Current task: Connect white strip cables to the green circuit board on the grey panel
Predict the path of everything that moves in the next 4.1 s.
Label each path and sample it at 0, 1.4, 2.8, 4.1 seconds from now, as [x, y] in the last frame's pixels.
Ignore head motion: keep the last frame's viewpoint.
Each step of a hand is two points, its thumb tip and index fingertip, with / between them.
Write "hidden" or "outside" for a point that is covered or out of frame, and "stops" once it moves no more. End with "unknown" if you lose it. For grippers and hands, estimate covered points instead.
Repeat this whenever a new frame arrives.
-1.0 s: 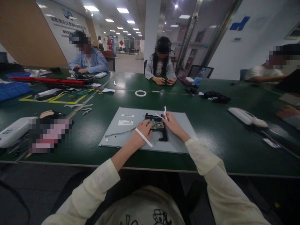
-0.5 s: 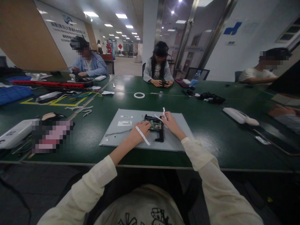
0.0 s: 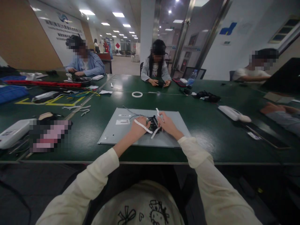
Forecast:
white strip: [143, 126] [150, 128] [147, 130] [147, 130]
white strip: [158, 113] [171, 109] hidden [184, 106]
white strip: [155, 132] [150, 136] [147, 139] [147, 139]
left hand: [149, 123]/[146, 123] [152, 126]/[154, 122] [151, 127]/[155, 124] [150, 127]/[155, 124]
right hand: [158, 119]/[158, 118] [169, 110]/[170, 110] unknown

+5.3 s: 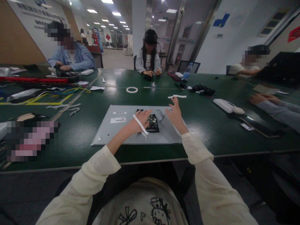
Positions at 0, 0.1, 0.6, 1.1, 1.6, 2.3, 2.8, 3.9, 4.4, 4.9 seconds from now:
white strip: [140, 124] [134, 126] [126, 143] [129, 139] [128, 139] [126, 138] [130, 118] [130, 115] [130, 116] [137, 113]
white strip: [177, 96] [179, 96] [150, 127] [150, 131] [149, 133] [153, 127] [150, 120] [139, 112] stops
left hand: [147, 122]/[152, 112] [142, 121]/[147, 113] [135, 132]/[137, 122] [135, 130]/[138, 124] [132, 131]/[136, 123] [134, 127]/[135, 118] [150, 118]/[150, 119] [136, 113]/[136, 110] [133, 112]/[133, 109] [137, 106]/[138, 104]
right hand: [167, 110]/[174, 96] [167, 110]/[176, 96] [148, 143]/[140, 130] [147, 149]/[141, 136] [147, 151]/[141, 136] [154, 138]/[152, 129] [153, 123]/[154, 125] [141, 113]/[143, 113] [147, 113]/[148, 112] [148, 109]/[145, 114]

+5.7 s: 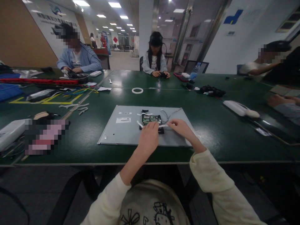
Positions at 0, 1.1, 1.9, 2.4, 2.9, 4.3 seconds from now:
grey metal panel: [150, 126] [150, 126] [150, 126] [153, 123] [181, 117] [216, 119]
green circuit board in black bracket: [152, 120] [152, 120] [152, 120] [154, 119] [174, 111] [211, 113]
white strip: [140, 124] [140, 124] [140, 124] [145, 127] [164, 112] hidden
left hand: [156, 130]/[159, 124] [163, 136]/[164, 128] [151, 136]/[156, 128] [140, 132]/[143, 127] [141, 133]/[144, 131] [142, 136]/[145, 133]
right hand: [167, 124]/[169, 127] [174, 126]/[175, 125] [160, 149]/[156, 128] [160, 142]/[157, 129] [169, 125]/[174, 117] [200, 114]/[208, 115]

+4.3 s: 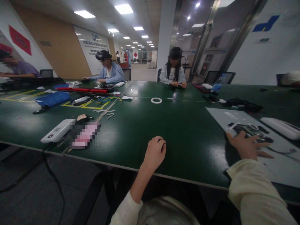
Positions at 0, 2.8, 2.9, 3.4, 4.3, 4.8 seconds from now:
grey metal panel: [253, 139] [260, 139] stops
green circuit board in black bracket: [245, 131] hidden hidden [242, 128] [165, 131] [165, 131]
left hand: [165, 146]/[168, 144] [168, 148]/[171, 150] [168, 148]/[171, 150] [169, 149]/[171, 150] [167, 147]/[171, 149] [170, 149]/[175, 144]

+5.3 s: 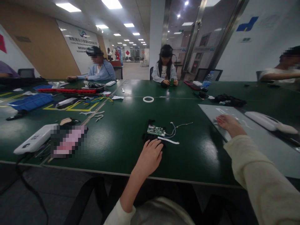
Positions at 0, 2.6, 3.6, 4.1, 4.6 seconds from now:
white strip: hidden hidden [148, 150] [150, 150] [156, 152]
right hand: [218, 111]/[216, 113] [240, 122]/[244, 123] [153, 148]/[146, 145] [156, 152]/[155, 138] [204, 124]/[210, 121]

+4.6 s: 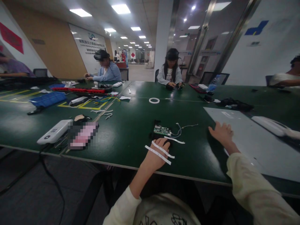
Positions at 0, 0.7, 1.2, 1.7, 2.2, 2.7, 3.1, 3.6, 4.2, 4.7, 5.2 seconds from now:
grey metal panel: [251, 137] [238, 135] [221, 132] [211, 132] [194, 135] [181, 138] [182, 138] [179, 135] [176, 134] [169, 133] [168, 133]
green circuit board in black bracket: [162, 131] [159, 136] [158, 138] [152, 134] [154, 120] [163, 123] [166, 119] [164, 129] [163, 128] stops
white strip: [175, 140] [174, 148] [174, 148] [170, 143] [174, 127] [180, 133] [184, 128] [179, 137] stops
white strip: [163, 149] [161, 148] [162, 150] [155, 147] [159, 135] [169, 137] [172, 132] [169, 138] stops
white strip: [158, 155] [154, 149] [155, 151] [148, 149] [151, 136] [162, 138] [165, 132] [162, 138] stops
left hand: [167, 151]/[170, 144] [167, 155]/[165, 149] [168, 156]/[164, 151] [164, 152]/[159, 147] [166, 137]/[161, 132] [176, 140]/[170, 135] [179, 136]/[173, 131] [175, 145]/[170, 139] stops
right hand: [209, 126]/[215, 123] [209, 126]/[208, 123] [202, 130]/[199, 129] [199, 131]/[196, 134] [186, 145]/[182, 149] [176, 164]/[171, 165] [177, 167]/[173, 167] [178, 158]/[174, 161] [202, 135]/[203, 128] [194, 132]/[192, 124] [192, 131]/[191, 124]

